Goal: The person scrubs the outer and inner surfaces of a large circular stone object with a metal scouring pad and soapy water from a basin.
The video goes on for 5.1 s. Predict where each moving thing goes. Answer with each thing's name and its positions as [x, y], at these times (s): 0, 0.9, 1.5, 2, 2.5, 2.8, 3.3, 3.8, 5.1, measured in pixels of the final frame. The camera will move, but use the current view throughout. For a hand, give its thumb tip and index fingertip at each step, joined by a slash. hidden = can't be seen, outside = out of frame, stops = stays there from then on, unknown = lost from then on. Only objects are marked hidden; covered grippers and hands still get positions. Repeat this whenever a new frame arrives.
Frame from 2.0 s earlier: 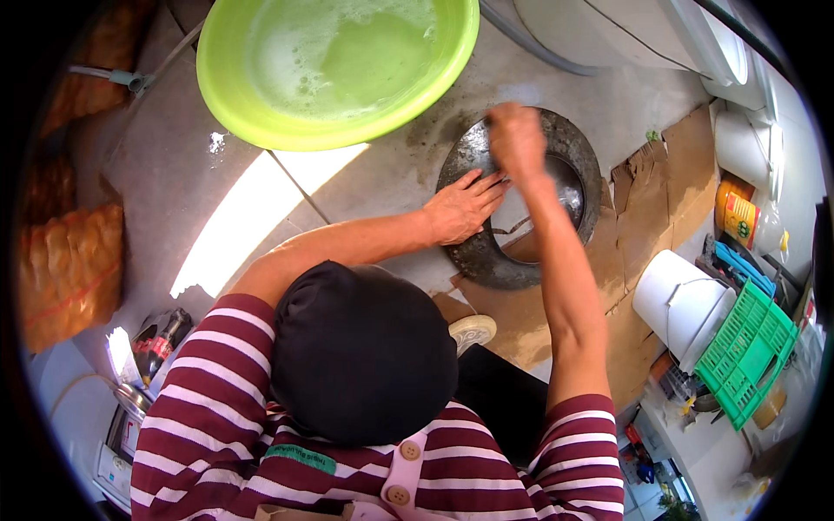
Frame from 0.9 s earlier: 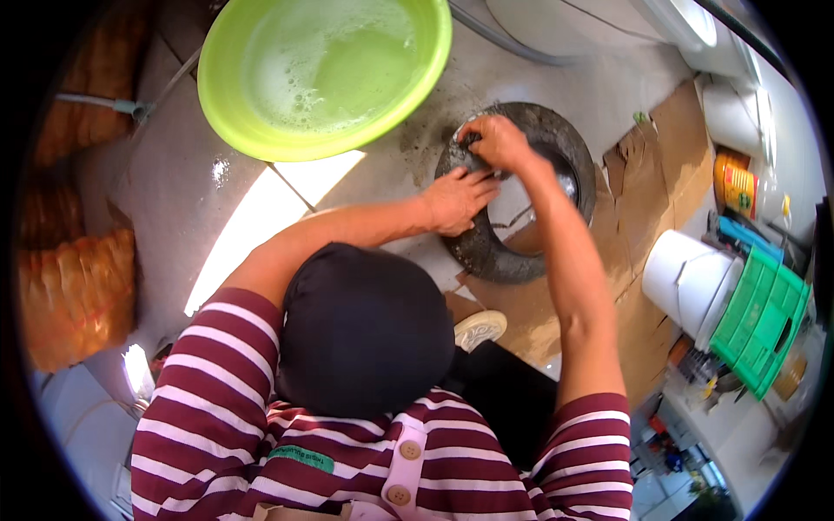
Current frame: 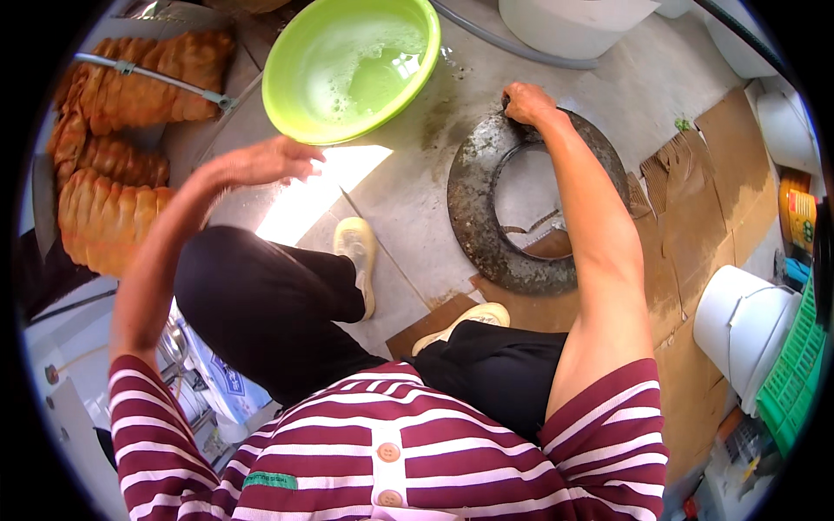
steel wool scouring pad: [512, 104] [516, 128] [509, 128] [506, 133] [532, 116] [533, 117] [520, 124] [500, 138] [490, 143]
left hand: [319, 175]/[324, 167] [532, 203]/[529, 165] [530, 201]/[534, 166] [533, 206]/[534, 164] [534, 206]/[533, 163] [533, 205]/[534, 164] [532, 206]/[533, 164] [533, 211]/[535, 169] [526, 208]/[534, 170]
right hand: [516, 108]/[507, 99] [517, 126]/[505, 119] [520, 122]/[504, 118] [520, 131]/[504, 121] [531, 120]/[518, 114] [533, 123]/[519, 118] [526, 120]/[514, 114] [517, 129]/[503, 122] [503, 134]/[489, 129]

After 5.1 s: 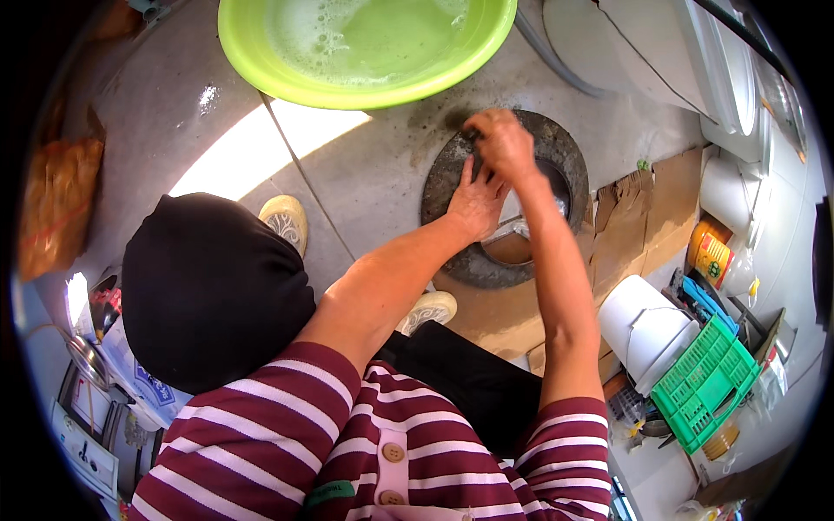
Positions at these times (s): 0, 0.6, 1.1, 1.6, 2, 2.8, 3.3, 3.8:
steel wool scouring pad: [477, 133] [474, 138] [496, 125] [523, 120] [507, 139] [536, 123] [512, 120] [508, 126]
right hand: [495, 130]/[481, 119] [492, 135]/[477, 124] [496, 132]/[481, 119] [519, 129]/[507, 116] [516, 144]/[505, 134] [529, 130]/[523, 115] [520, 123]/[511, 110] [516, 130]/[507, 117]

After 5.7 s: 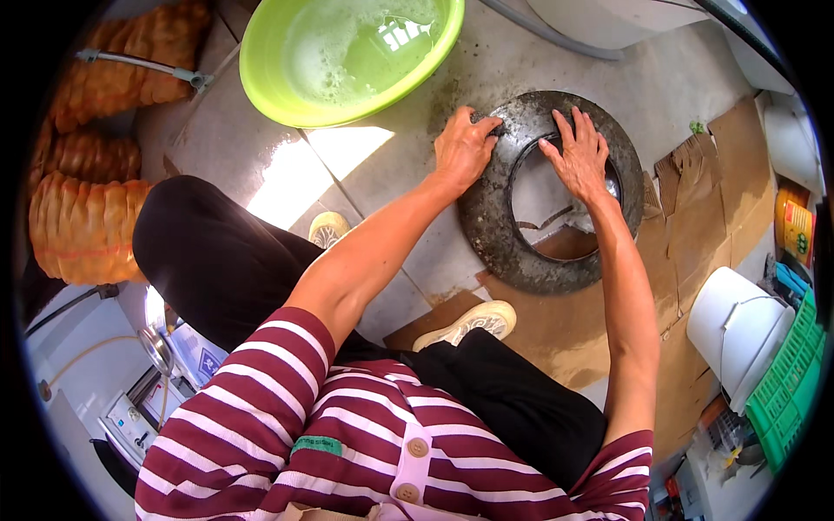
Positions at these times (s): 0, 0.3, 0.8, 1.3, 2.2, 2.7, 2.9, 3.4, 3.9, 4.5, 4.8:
steel wool scouring pad: [487, 130] [474, 128] [480, 123] [472, 150] [480, 121] [482, 144] [487, 109] [498, 146] [504, 116] [505, 152] [506, 144]
left hand: [492, 143]/[497, 125] [483, 141]/[484, 127] [485, 132]/[484, 120] [480, 152]/[479, 139] [481, 131]/[480, 120] [482, 144]/[483, 132] [487, 122]/[487, 111] [500, 145]/[500, 136] [501, 132]/[504, 125] [512, 158]/[521, 151] [508, 150]/[521, 142]

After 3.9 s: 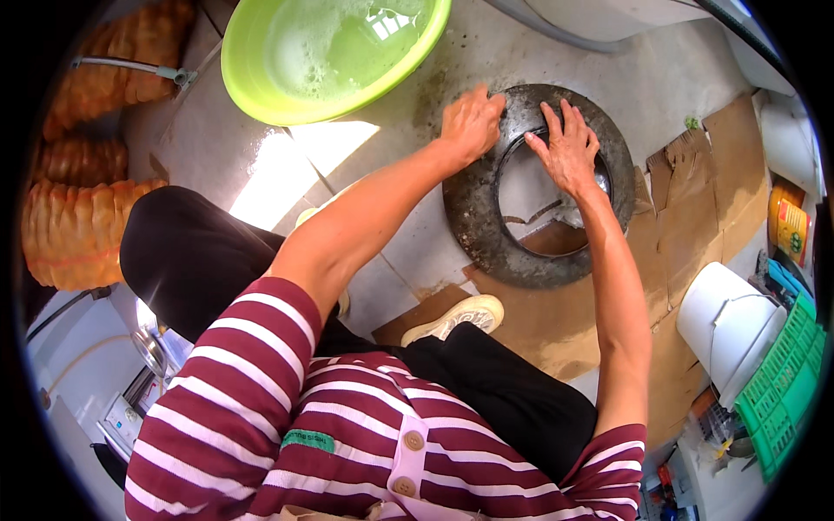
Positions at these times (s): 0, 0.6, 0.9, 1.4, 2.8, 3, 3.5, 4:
steel wool scouring pad: [493, 109] [494, 146] [494, 138] [491, 151] [513, 119] [490, 152] [501, 126] [501, 111]
left hand: [489, 126]/[493, 118] [500, 152]/[509, 146] [497, 144]/[509, 136] [501, 163]/[512, 148] [506, 131]/[513, 121] [500, 158]/[509, 149] [501, 142]/[509, 132] [498, 126]/[506, 115]

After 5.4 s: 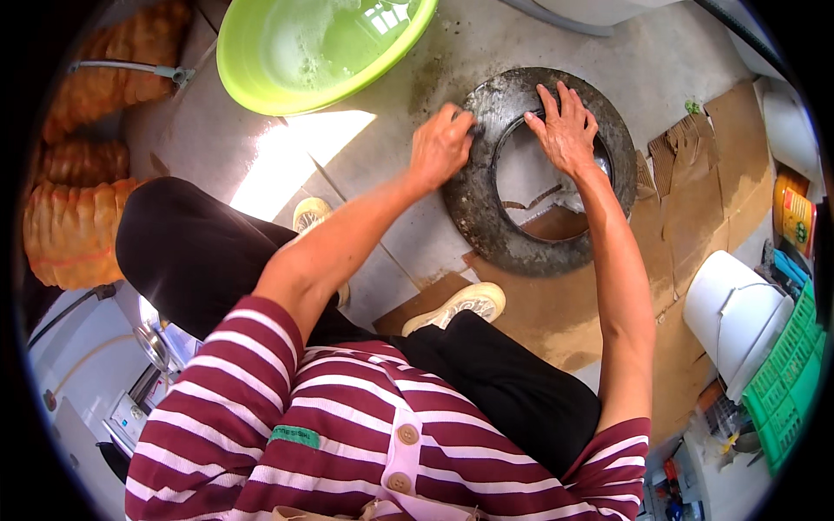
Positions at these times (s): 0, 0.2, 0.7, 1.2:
steel wool scouring pad: [467, 128] [466, 108] [474, 131] [509, 142]
left hand: [467, 136]/[470, 123] [466, 117]/[467, 104] [461, 116]/[471, 105] [495, 137]/[508, 122]

